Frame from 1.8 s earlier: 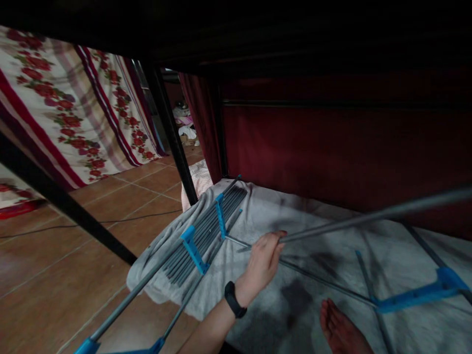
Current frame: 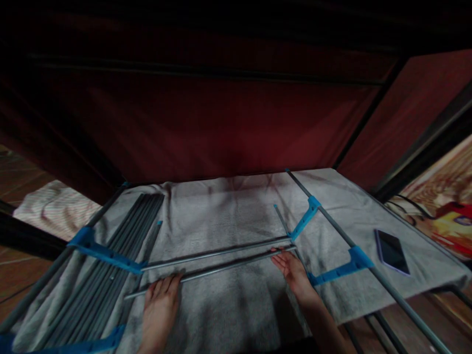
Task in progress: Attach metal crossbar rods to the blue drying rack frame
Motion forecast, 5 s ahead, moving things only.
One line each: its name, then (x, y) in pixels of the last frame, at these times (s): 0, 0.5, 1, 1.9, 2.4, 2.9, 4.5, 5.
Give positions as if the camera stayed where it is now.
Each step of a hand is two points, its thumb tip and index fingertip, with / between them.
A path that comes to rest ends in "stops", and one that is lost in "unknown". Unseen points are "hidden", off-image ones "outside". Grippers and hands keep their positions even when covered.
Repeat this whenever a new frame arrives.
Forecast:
gray metal rod: (218, 268) (218, 267) (220, 267) (231, 263) (233, 263) (231, 265) (211, 266) (213, 262)
left hand: (170, 291)/(182, 276) (176, 286)/(182, 274) (171, 291)/(180, 278) (176, 289)/(184, 274) (177, 289)/(184, 273) (176, 291)/(182, 274) (142, 293)/(134, 303) unknown

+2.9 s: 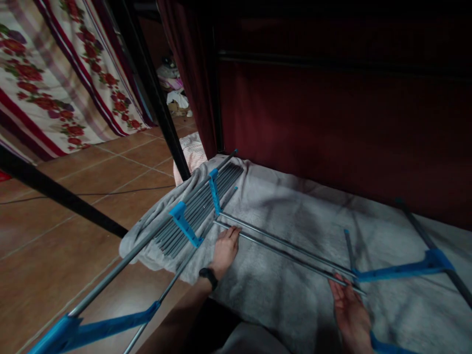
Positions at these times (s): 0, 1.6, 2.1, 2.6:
gray metal rod: (280, 252) (268, 240) (269, 239) (272, 238)
left hand: (235, 239)/(241, 231) (219, 225)/(215, 228) unknown
right hand: (346, 287)/(350, 288) (349, 263)/(348, 266) (355, 261)/(353, 264) (358, 262)/(355, 264)

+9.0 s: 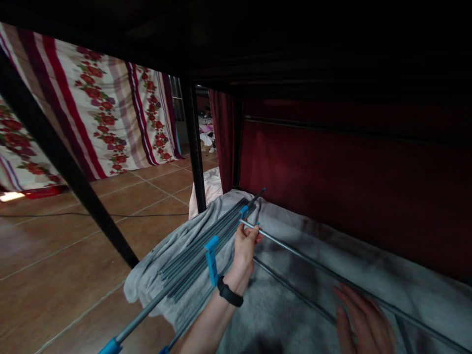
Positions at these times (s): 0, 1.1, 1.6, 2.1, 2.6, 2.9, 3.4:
gray metal rod: (332, 274) (337, 275) (337, 275) (345, 280) (346, 281) (354, 286) (319, 261)
left hand: (261, 225)/(253, 225) (238, 217)/(238, 218) (236, 217)/(236, 216) (236, 219)/(236, 217) (234, 221)/(234, 221) (237, 221)/(234, 222) (296, 252)/(297, 240)
right hand: (337, 313)/(328, 289) (319, 265)/(297, 247) (316, 265)/(295, 247) (307, 260)/(293, 247) (304, 258)/(290, 250) (305, 266)/(293, 245) outside

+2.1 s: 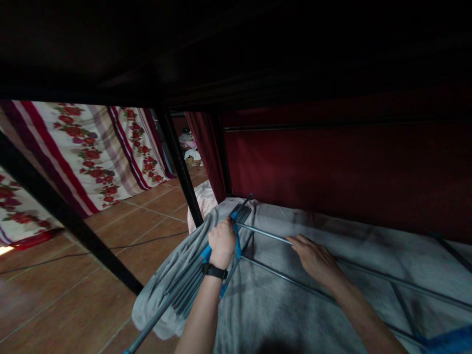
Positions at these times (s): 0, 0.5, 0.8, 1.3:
gray metal rod: (332, 258) (331, 259) (337, 261) (308, 247)
left hand: (228, 225)/(229, 224) (227, 227)/(228, 227) (229, 226)/(227, 228) (285, 243)/(286, 232)
right hand: (297, 248)/(285, 240) (294, 247)/(282, 243) (295, 254)/(281, 237) outside

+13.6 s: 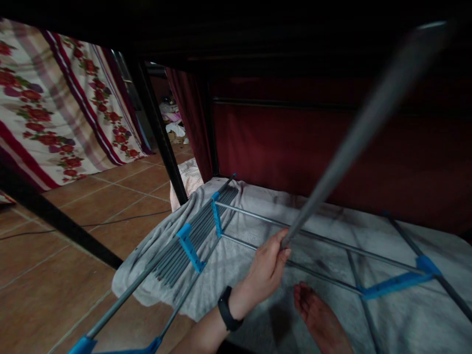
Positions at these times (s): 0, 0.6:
gray metal rod: (317, 197) (298, 266)
left hand: (286, 252)/(292, 233) (269, 266)/(286, 258)
right hand: (306, 292)/(302, 287) (320, 296)/(318, 290)

